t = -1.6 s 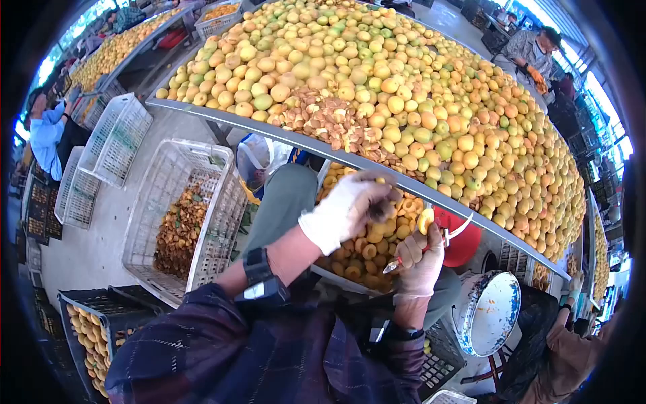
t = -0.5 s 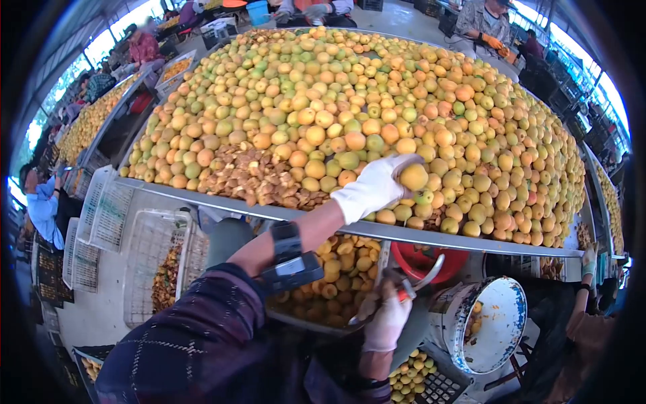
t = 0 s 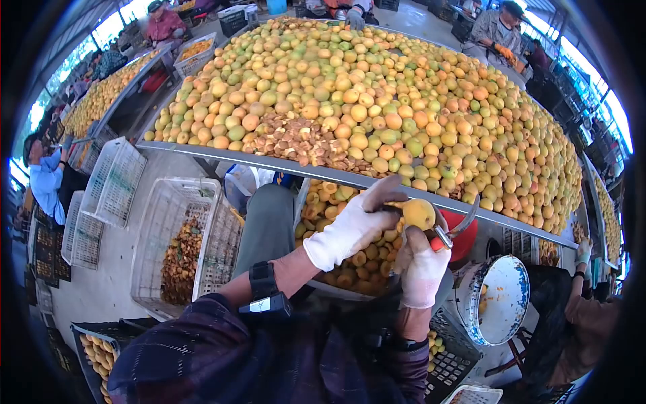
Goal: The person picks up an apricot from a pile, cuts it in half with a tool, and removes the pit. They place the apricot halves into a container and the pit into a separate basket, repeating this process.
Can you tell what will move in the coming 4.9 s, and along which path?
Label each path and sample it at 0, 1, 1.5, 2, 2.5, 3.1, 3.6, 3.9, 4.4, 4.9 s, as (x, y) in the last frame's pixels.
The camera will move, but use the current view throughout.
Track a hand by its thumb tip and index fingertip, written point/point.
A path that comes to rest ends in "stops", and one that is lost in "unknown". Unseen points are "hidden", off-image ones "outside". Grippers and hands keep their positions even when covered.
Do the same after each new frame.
curved pitting knife with red handle: (437, 242) (402, 252) (404, 262) (400, 272) (402, 274) (399, 274) (479, 262) (473, 258) (454, 246) (442, 207)
yellow apricot: (418, 214) (390, 221) (393, 237) (392, 250) (398, 255) (389, 249) (388, 261) (391, 262) (389, 252) (370, 204)
left hand: (399, 220)/(408, 191) (377, 222)/(400, 203) (390, 251)/(407, 219) (390, 259)/(407, 240) (395, 269)/(411, 254) (384, 267)/(390, 244) (388, 240)/(402, 255) (392, 239)/(403, 256) (389, 234)/(398, 234) (363, 197)/(371, 203)
right hand: (411, 227)/(423, 205) (393, 254)/(398, 241) (399, 262)/(403, 253) (393, 271)/(390, 261) (407, 275)/(391, 276) (392, 275)/(386, 283) (509, 251)/(484, 222) (486, 248)/(464, 219) (466, 224)/(443, 219) (438, 181)/(425, 180)

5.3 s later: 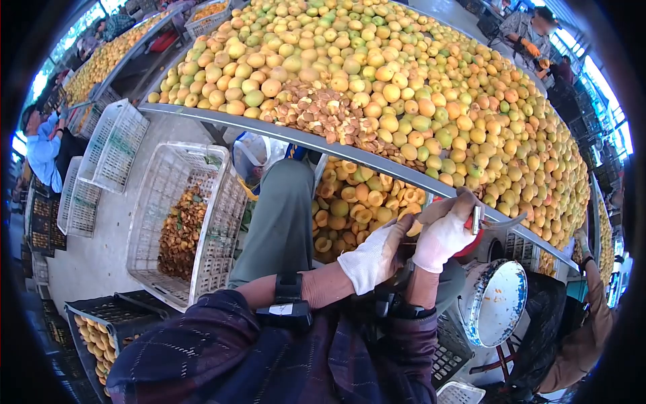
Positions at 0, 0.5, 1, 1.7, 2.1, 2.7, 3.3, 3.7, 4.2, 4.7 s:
curved pitting knife with red handle: (469, 222) (487, 245) (440, 241) (446, 261) (474, 285) (456, 285) (443, 258) (467, 254) (483, 276) (479, 268)
yellow apricot: (412, 226) (398, 217) (414, 230) hidden hidden hidden hidden hidden hidden hidden
greenish-yellow apricot: hidden hidden hidden hidden hidden hidden hidden hidden (483, 199) (471, 241)
left hand: (410, 214)/(418, 223) (398, 211)/(404, 217) (402, 225)/(406, 219) (374, 205)/(376, 203) (378, 248)/(388, 244) (375, 239)/(373, 233) (413, 172)/(416, 161) (481, 172)/(482, 156) (480, 190)/(484, 190) (455, 252)/(471, 225)
right hand: (471, 195)/(461, 192) (489, 218)/(475, 212) (427, 225)/(425, 223) (440, 246)/(432, 244) (473, 267)/(466, 259) (449, 270)/(443, 262) (431, 247)/(429, 237) (455, 241)/(450, 234) (476, 262)/(472, 250) (469, 251)/(459, 252)

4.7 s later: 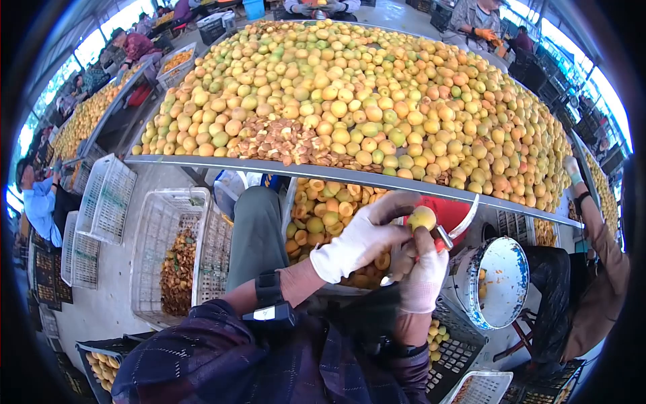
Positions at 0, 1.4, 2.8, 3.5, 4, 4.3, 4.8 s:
curved pitting knife with red handle: (439, 243) (395, 256) (393, 271) (386, 270) (450, 249) (441, 244) (427, 233)
greenish-yellow apricot: (422, 219) (387, 233) (378, 248) (376, 237) (378, 255) (376, 255) (371, 262)
left hand: (404, 232)/(418, 204) (389, 239)/(393, 220) (378, 261)/(387, 248) (372, 237)/(386, 225) (373, 232)/(389, 249) (368, 234)/(385, 246) (374, 246)/(385, 254)
right hand: (423, 228)/(414, 233) (382, 256)/(386, 251) (378, 270)/(379, 266) (388, 260)/(373, 274) (479, 240)/(450, 218) (472, 240)/(433, 218) (455, 218)/(425, 216)

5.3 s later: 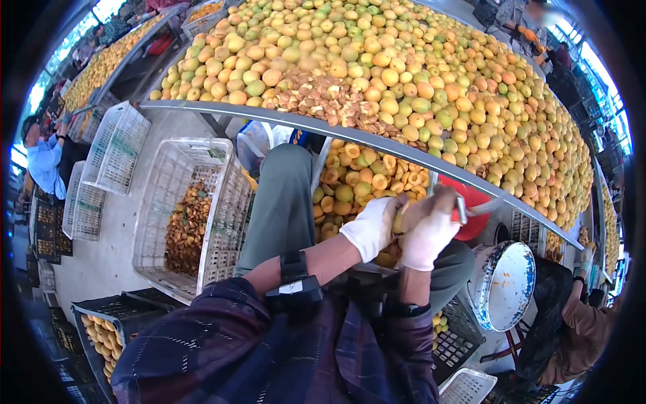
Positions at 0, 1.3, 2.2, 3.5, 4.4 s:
curved pitting knife with red handle: (456, 214) (462, 214) (426, 206) (465, 226) (465, 207)
left hand: (409, 200)/(412, 210) (396, 202)/(404, 207) (384, 188)/(397, 191) (328, 80)/(313, 73) (431, 141)/(442, 110)
right hand: (433, 184)/(434, 186) (467, 190)/(448, 190) (408, 178)/(411, 177) (456, 208)/(444, 210) (446, 193)/(441, 185)

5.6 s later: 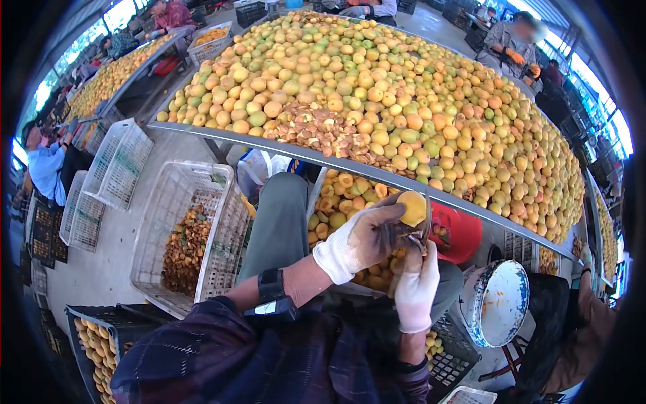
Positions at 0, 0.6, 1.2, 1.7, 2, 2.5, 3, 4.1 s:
curved pitting knife with red handle: (419, 244) (415, 248) (411, 263) (412, 264) (420, 267) (419, 271) (482, 257) (462, 226)
golden apricot: (412, 208) (411, 221) (408, 239) (411, 243) (412, 243) (398, 248) (407, 259) (391, 213)
left hand: (397, 207)/(415, 194) (401, 212)/(418, 213) (403, 237)/(420, 227) (410, 257)/(421, 238) (410, 259)/(420, 239) (391, 261)/(400, 237) (405, 237)/(417, 254) (386, 197)/(396, 213)
right hand: (412, 247)/(415, 239) (408, 249)/(412, 242) (411, 264)/(401, 258) (411, 266)/(400, 267) (413, 260)/(401, 262) (404, 276)/(407, 273) (489, 250)/(486, 233) (461, 197)/(444, 194)

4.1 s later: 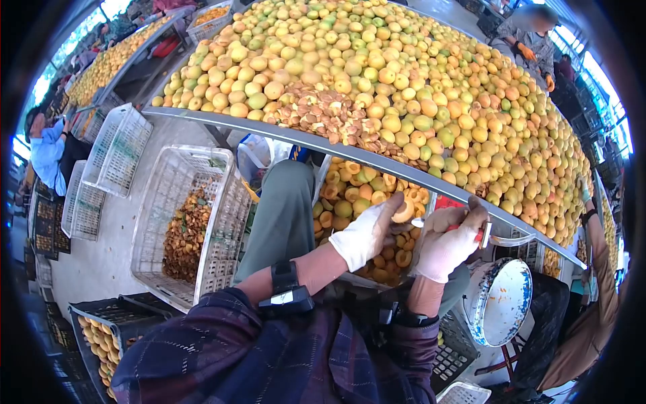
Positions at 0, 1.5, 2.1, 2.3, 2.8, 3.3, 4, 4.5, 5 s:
curved pitting knife with red handle: (478, 235) (431, 228) (460, 252) (455, 244) (472, 233) (436, 256) (428, 266) (431, 275) (420, 267)
golden apricot: (402, 210) (409, 222) hidden hidden hidden hidden hidden hidden hidden
orange apricot: hidden hidden hidden hidden (456, 141) (423, 227) (407, 235) (416, 241) (415, 238)
left hand: (398, 193)/(407, 209) (384, 194)/(392, 191) (400, 126)/(399, 117) (430, 115)/(426, 100) (455, 132)/(455, 133) (418, 226)/(428, 225) (394, 246)/(421, 206) (404, 234)/(427, 232) (401, 230)/(427, 237)
right hand: (480, 203)/(463, 197) (414, 222)/(415, 218) (452, 237)/(444, 230) (445, 232)/(439, 223) (460, 218)/(455, 208) (402, 244)/(439, 211) (421, 271)/(419, 256) (405, 258)/(435, 234) (413, 270)/(424, 253)

